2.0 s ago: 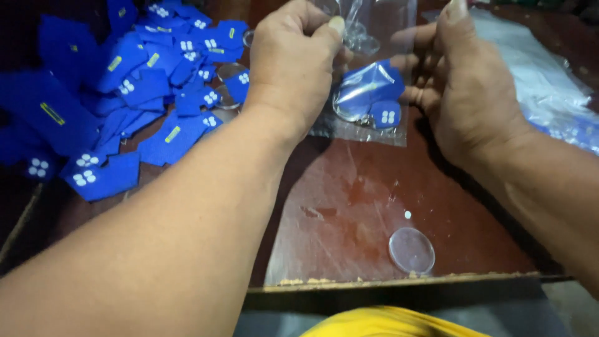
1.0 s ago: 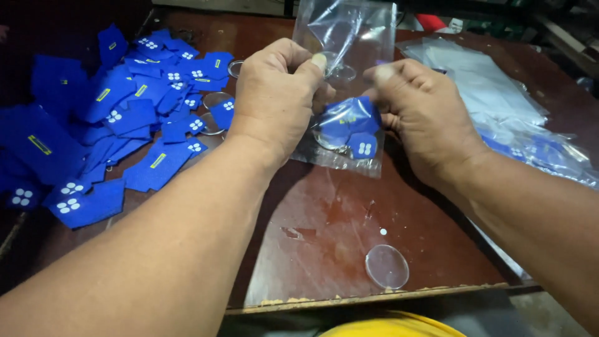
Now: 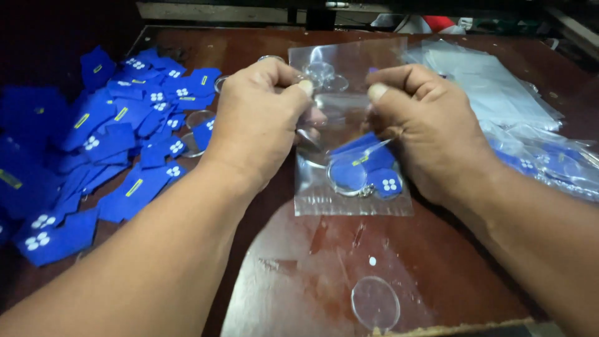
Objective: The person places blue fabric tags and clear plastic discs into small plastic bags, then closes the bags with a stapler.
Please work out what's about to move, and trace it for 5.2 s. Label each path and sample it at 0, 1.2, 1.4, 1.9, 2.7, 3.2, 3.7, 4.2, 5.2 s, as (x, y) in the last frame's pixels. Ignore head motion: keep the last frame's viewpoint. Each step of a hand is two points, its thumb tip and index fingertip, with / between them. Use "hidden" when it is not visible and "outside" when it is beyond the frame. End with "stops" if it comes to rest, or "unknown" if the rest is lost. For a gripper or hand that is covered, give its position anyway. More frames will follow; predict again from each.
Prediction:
clear plastic bag with blue tags and keychain: (352, 136) (347, 130) (339, 136) (334, 144) (340, 158) (349, 152) (352, 155) (339, 137) (339, 137)
left hand: (309, 88)/(311, 92) (310, 85)/(312, 91) (305, 84)/(314, 89) (318, 101)/(325, 93) (317, 119)/(330, 110) (319, 126)/(336, 115) (333, 114)/(331, 117) (317, 100)/(317, 104) (317, 96)/(332, 78)
right hand: (369, 94)/(370, 84) (365, 104)/(354, 72) (359, 105)/(337, 68) (352, 124)/(331, 81) (333, 72)/(333, 84) (339, 84)/(345, 76) (338, 83)/(340, 76) (341, 75)/(340, 70) (348, 89)/(350, 79)

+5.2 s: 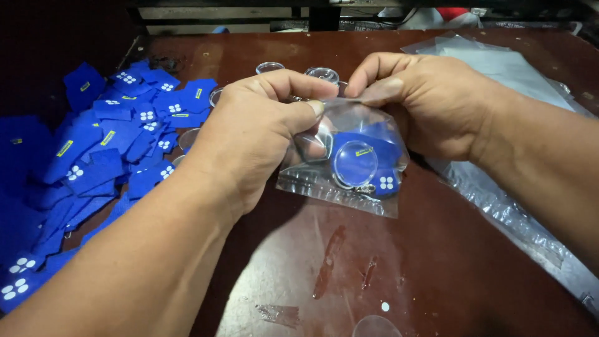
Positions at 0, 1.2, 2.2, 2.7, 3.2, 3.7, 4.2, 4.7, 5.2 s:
left hand: (320, 115)/(337, 93) (322, 84)/(325, 105) (318, 121)/(324, 123) (315, 125)/(335, 103) (312, 127)/(335, 115) (327, 128)/(327, 129) (338, 118)/(329, 128) (331, 115)/(321, 131) (329, 115)/(320, 132)
right hand: (356, 102)/(357, 92) (344, 119)/(341, 83) (352, 109)/(352, 107) (357, 116)/(345, 102) (364, 121)/(349, 116) (359, 101)/(347, 92) (346, 108)/(353, 112) stops

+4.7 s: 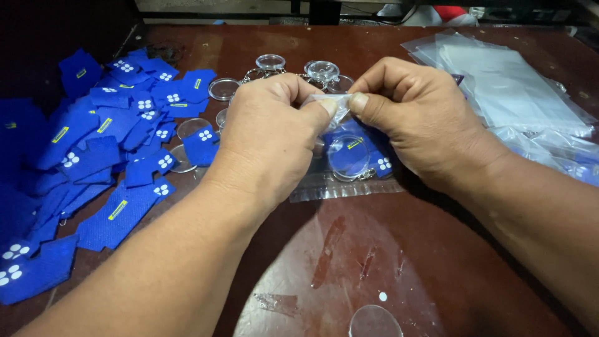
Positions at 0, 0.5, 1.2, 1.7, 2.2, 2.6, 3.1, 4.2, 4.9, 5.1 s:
clear plastic bag with blue tags and keychain: (348, 150) (348, 149) (349, 153) (346, 152) (346, 152) (343, 150) (342, 147) (344, 153) (346, 163) (350, 165)
purple and metal stapler: (455, 81) (455, 81) (455, 81) (455, 81) (455, 81) (455, 81) (418, 44) (336, 73) (328, 72) (326, 74)
left hand: (332, 107)/(322, 122) (330, 107)/(320, 124) (330, 113)/(323, 124) (344, 104)/(315, 124) (331, 110)/(319, 125) (320, 109)/(314, 125) (323, 105)/(316, 124) (331, 106)/(318, 121) (334, 115)/(316, 120) (323, 124)/(317, 118)
right hand: (347, 100)/(351, 104) (348, 102)/(351, 106) (347, 104)/(349, 110) (344, 103)/(347, 112) (344, 102)/(351, 113) (413, 61)/(408, 40) (419, 96)/(419, 65) (327, 5)/(374, 47) (329, 18)/(346, 55) (326, 14)/(342, 61)

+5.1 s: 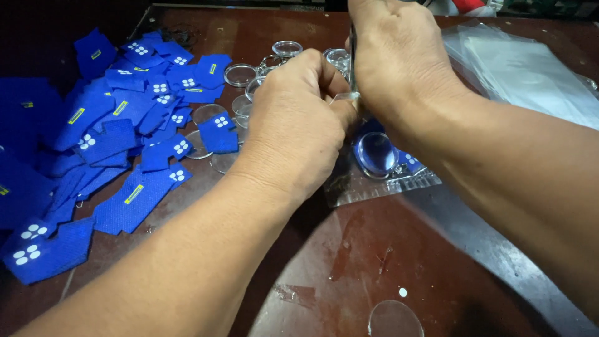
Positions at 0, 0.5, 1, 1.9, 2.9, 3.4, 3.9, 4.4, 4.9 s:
clear plastic bag with blue tags and keychain: (379, 154) (377, 155) (376, 143) (584, 188) outside stops
purple and metal stapler: (354, 58) (363, 63) (382, 71) (397, 98) stops
empty clear plastic bag: hidden hidden hidden (522, 82) (517, 78) (540, 58) (535, 73) (527, 79) (534, 79)
left hand: (346, 112)/(340, 106) (356, 107)/(349, 106) (342, 98)/(343, 106) (356, 69)/(349, 91) (358, 87)/(356, 103) (356, 86)/(358, 99) (357, 92)/(358, 98) (346, 84)/(342, 91) (353, 89)/(351, 94)
right hand: outside/(371, 45) (376, 36)/(378, 43) (365, 72)/(391, 94) (596, 75)/outside (558, 84)/(573, 84) (588, 69)/outside (592, 64)/(595, 68) outside outside

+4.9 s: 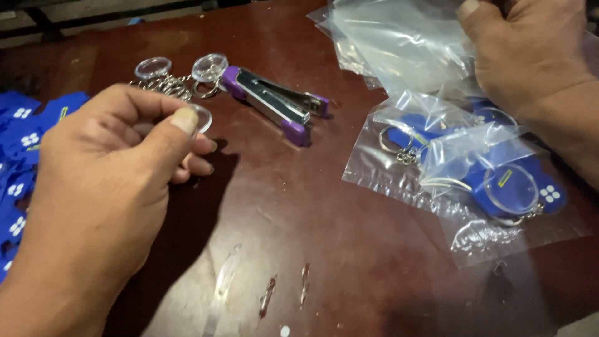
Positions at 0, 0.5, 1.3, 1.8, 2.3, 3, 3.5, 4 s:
empty clear plastic bag: (412, 45) (407, 46) (398, 3) (219, 62) (207, 158) (234, 177) (247, 219) (246, 208)
left hand: (193, 111)/(196, 117) (193, 116)/(194, 117) (189, 121)/(197, 134) (144, 81)/(184, 129) (146, 97)/(147, 93) (134, 96)/(133, 94) (173, 108)/(176, 119) (179, 118)/(184, 124)
right hand: outside/(493, 45) (462, 5)/(470, 39) outside (280, 52)/(283, 60) (242, 120)/(245, 146) (260, 140)/(240, 134) (258, 108)/(264, 124) (262, 98)/(262, 120)

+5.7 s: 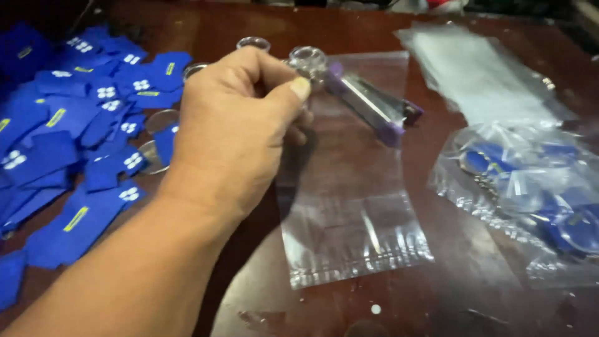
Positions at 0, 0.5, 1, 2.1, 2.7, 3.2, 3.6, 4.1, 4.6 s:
empty clear plastic bag: (354, 173) (352, 171) (358, 199) (356, 190) (361, 188) (359, 182) (361, 181) (355, 186) (350, 181)
clear plastic disc keychain: (307, 62) (307, 62) (307, 62) hidden (297, 57) (319, 59) (446, 7) (399, 73) (442, 79)
left hand: (300, 84)/(298, 97) (299, 86)/(298, 98) (294, 121)/(282, 120) (308, 108)/(308, 113) (303, 110)/(308, 111) (301, 109)/(302, 109) (302, 110)/(304, 113) (302, 110)/(312, 103) (299, 100)/(303, 103)

